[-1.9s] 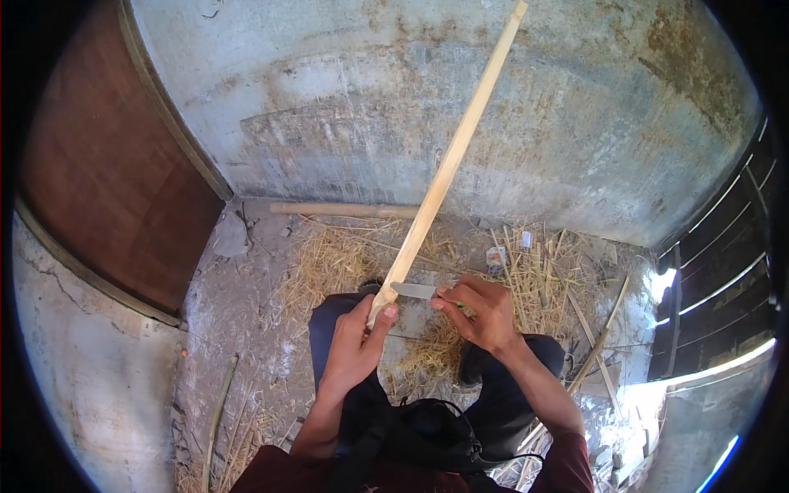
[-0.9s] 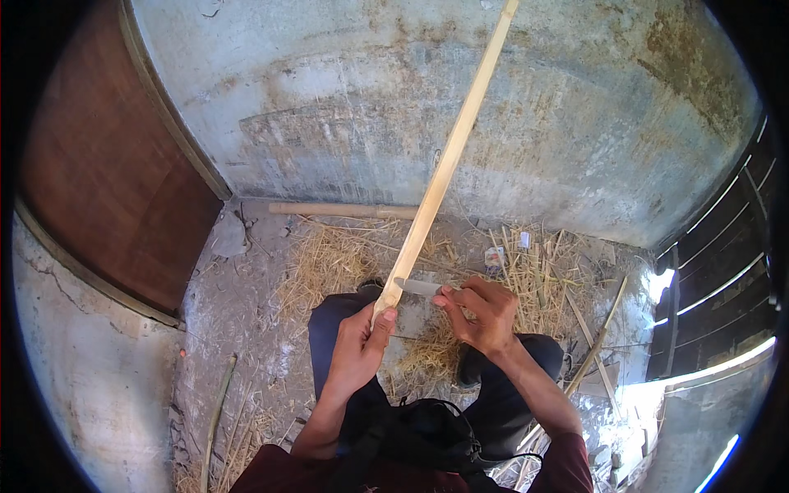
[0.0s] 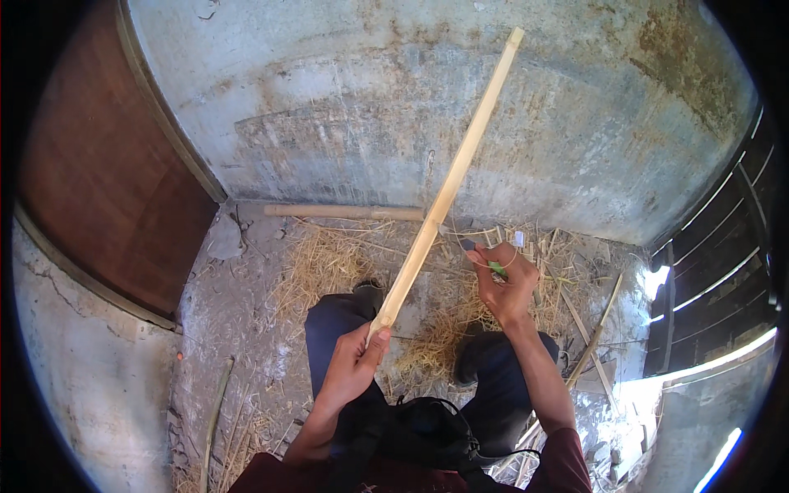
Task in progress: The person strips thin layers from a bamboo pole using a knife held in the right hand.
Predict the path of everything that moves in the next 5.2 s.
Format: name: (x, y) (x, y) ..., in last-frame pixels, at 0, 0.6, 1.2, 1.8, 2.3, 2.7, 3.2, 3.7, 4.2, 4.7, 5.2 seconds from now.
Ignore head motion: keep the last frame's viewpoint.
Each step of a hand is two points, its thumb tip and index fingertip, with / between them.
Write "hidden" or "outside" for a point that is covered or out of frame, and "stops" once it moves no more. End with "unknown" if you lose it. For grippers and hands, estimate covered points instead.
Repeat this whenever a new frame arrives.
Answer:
long split bamboo strip: (432, 224) (449, 240) (450, 248) (437, 253) (450, 260) (445, 266) (444, 245) (457, 252) (458, 250) (448, 259) (453, 261)
green-handled knife: (472, 249) (468, 257) (486, 240) (511, 228) (495, 241) (493, 243) (478, 257) (444, 287) (443, 285) (462, 269) (496, 244)
left hand: (385, 330)/(385, 347) (396, 344)/(394, 355) (393, 355)/(394, 366) (379, 357)/(376, 377) (393, 352)/(385, 358) (408, 309)/(389, 294) (427, 289)/(427, 301) (432, 303)/(433, 317) (430, 303)/(431, 328) (421, 309)/(417, 337) (423, 320)/(415, 345)
right hand: (475, 253)/(485, 258) (467, 264)/(476, 261) (484, 245)/(495, 249) (501, 236)/(506, 232) (459, 253)/(457, 256) (459, 256)/(459, 263) (474, 262)/(479, 258) (444, 297)/(465, 293) (447, 288)/(466, 291) (455, 275)/(477, 280) (489, 251)/(503, 259)

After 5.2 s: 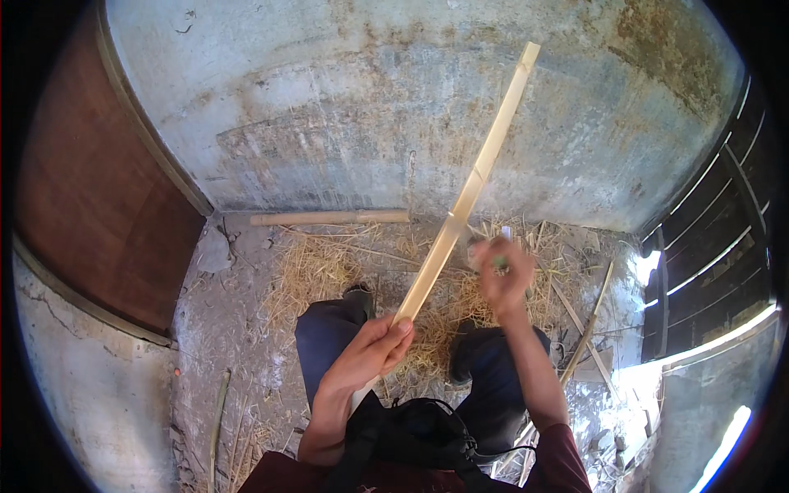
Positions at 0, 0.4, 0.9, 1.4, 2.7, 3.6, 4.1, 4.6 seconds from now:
long split bamboo strip: (435, 261) (438, 266) (443, 279) (428, 276) (407, 252) (400, 253) (401, 255) (403, 248)
green-handled knife: (478, 242) (496, 239) (501, 241) (459, 264) (448, 271) (439, 274) stops
left hand: (408, 322)/(403, 348) (404, 324)/(398, 351) (410, 328)/(402, 342) (419, 289)/(417, 308) (398, 279)/(405, 288) (406, 280)/(393, 278) stops
right hand: (471, 249)/(487, 256) (493, 238)/(506, 246) (461, 250)/(462, 254) (444, 271)/(466, 248) (450, 279)/(466, 273) (443, 288)/(460, 286) stops

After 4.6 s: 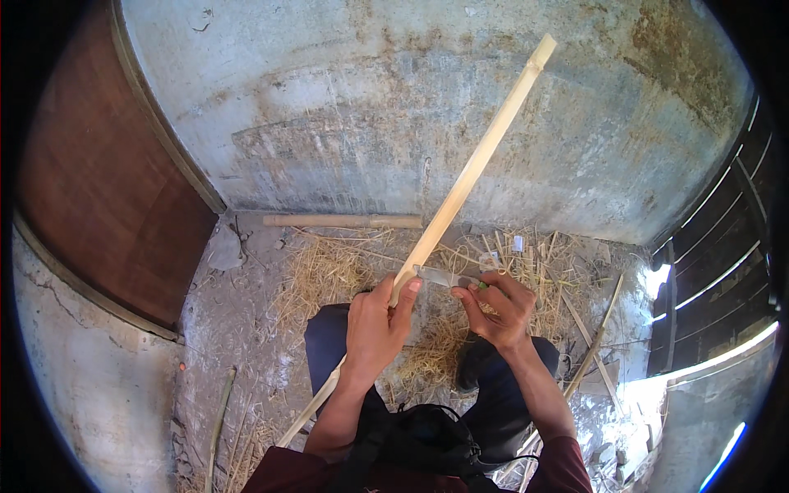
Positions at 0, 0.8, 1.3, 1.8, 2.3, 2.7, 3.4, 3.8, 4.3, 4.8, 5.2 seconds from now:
long split bamboo strip: (418, 256) (412, 259) (413, 263) (410, 261) (413, 257) (413, 266) (405, 293) (406, 301) (399, 291) (426, 293) (429, 288)
green-handled knife: (454, 280) (449, 287) (449, 288) (450, 284) (452, 279) (462, 271) (504, 244) (531, 222) (522, 259) (442, 287) (440, 294)
left hand: (420, 283)/(406, 289) (416, 295)/(402, 298) (419, 291)/(407, 293) (418, 287)/(405, 290) (420, 281)/(398, 302) (420, 292)/(404, 298) (408, 318)/(395, 323) (407, 331)/(395, 329) (404, 310)/(389, 330) (420, 318)/(410, 342) (426, 323)/(426, 339)
right hand: (457, 292)/(474, 294) (456, 297)/(475, 298) (454, 296)/(473, 298) (453, 295)/(470, 299) (457, 291)/(471, 296) (466, 280)/(483, 290) (498, 249)/(514, 260) (530, 228)/(540, 243) (506, 260)/(517, 262) (435, 299)/(456, 295) (435, 304)/(457, 303)

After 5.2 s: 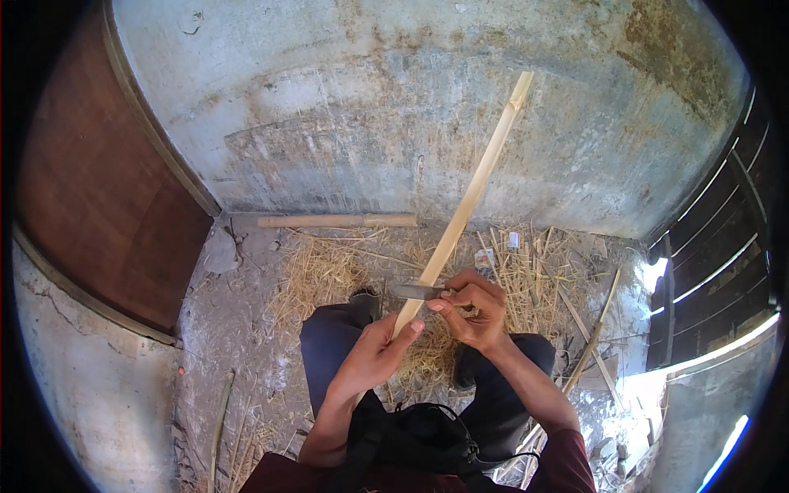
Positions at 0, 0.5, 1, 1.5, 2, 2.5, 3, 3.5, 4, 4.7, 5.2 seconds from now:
long split bamboo strip: (422, 287) (426, 284) (424, 307) (418, 311) (408, 345) (394, 350) (359, 314) (373, 327) (374, 324) (389, 323) (387, 259)
green-handled knife: (433, 293) (433, 295) (469, 265) (471, 257) (522, 223) (551, 212) (535, 246) (476, 250) (457, 276) (495, 250) (435, 274)
left hand: (420, 323)/(420, 339) (421, 326)/(415, 324) (419, 342)/(410, 352) (413, 348)/(407, 351) (396, 382)/(391, 382) (383, 381)/(376, 380) (358, 339)/(340, 344) (378, 339)/(359, 334) (389, 333)/(365, 317) (307, 375)/(296, 382) (335, 327)/(326, 336)
right hand: (428, 304)/(450, 302) (431, 304)/(450, 306) (462, 271)/(481, 276) (475, 263)/(490, 270) (523, 226)/(528, 234) (555, 216)/(551, 224) (525, 250)/(542, 239) (483, 251)/(486, 235) (449, 286)/(457, 275) (480, 270)/(489, 255) (448, 280)/(465, 262)

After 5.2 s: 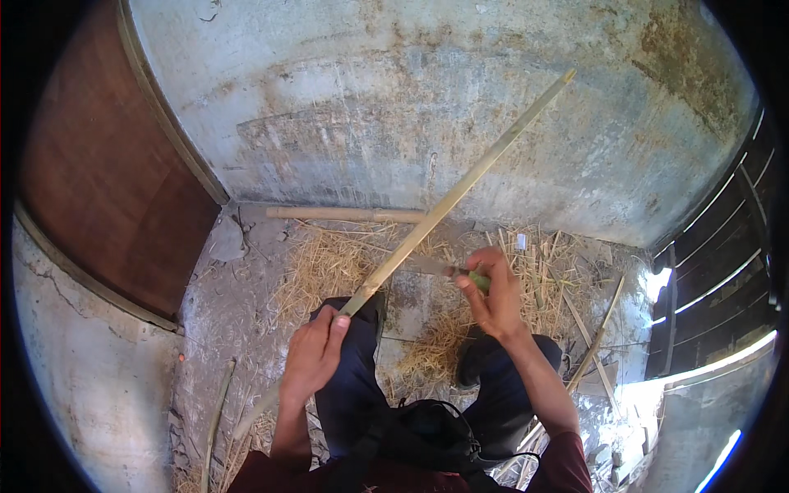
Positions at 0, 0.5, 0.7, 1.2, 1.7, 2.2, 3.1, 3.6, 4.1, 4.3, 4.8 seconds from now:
long split bamboo strip: (402, 253) (455, 248) (455, 236) (463, 243) (463, 240) (463, 236) (466, 236) (474, 237) (461, 243) (459, 245) (449, 246)
green-handled knife: (449, 270) (444, 292) (436, 303) (433, 304) (432, 305) (430, 301) (434, 300) (440, 296) (436, 294) (441, 289) (439, 279)
left hand: (346, 318)/(336, 327) (401, 324)/(387, 327) (409, 323)/(394, 325) (425, 327)/(406, 322) (420, 323)/(409, 320) (418, 317)/(409, 318) (401, 320)/(395, 354) (403, 321)/(405, 361) (406, 328)/(405, 341) (404, 330)/(403, 340) (401, 327)/(397, 337)
right hand: (461, 276)/(479, 259) (445, 301)/(460, 285) (440, 313)/(455, 295) (434, 318)/(447, 298) (433, 318)/(449, 308) (431, 311)/(449, 307) (436, 313)/(449, 303) (443, 312)/(456, 302) (440, 302)/(453, 299) (443, 297)/(457, 295) (442, 285)/(457, 287)

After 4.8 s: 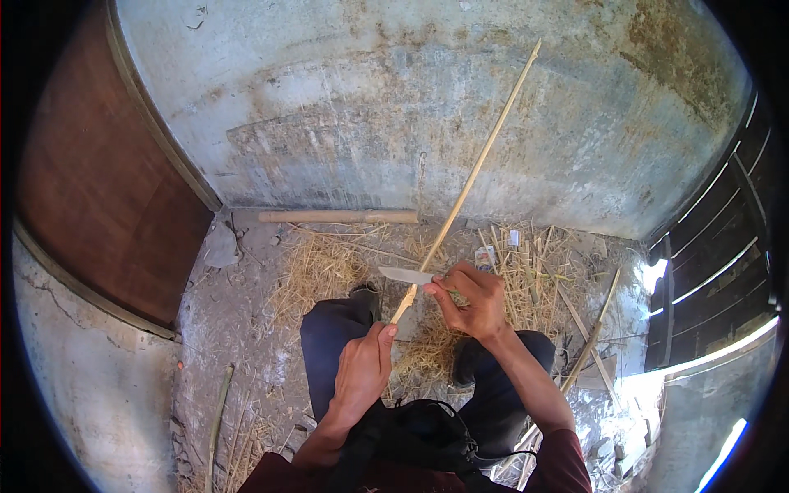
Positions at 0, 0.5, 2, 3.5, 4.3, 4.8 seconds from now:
long split bamboo strip: (435, 245) (424, 252) (423, 323) (418, 333) (426, 343) (412, 341)
green-handled knife: (425, 279) (431, 266) (538, 190) (613, 204) (586, 188) (628, 193)
left hand: (390, 327)/(387, 338) (386, 327)/(380, 337) (371, 385)/(363, 392) (368, 389)/(359, 397) (369, 400)/(359, 406) (355, 401)/(348, 408)
right hand: (428, 285)/(443, 286) (432, 271)/(445, 273) (540, 191)/(551, 201) (618, 202)/(606, 202) (574, 190)/(571, 195) (619, 180)/(613, 182)

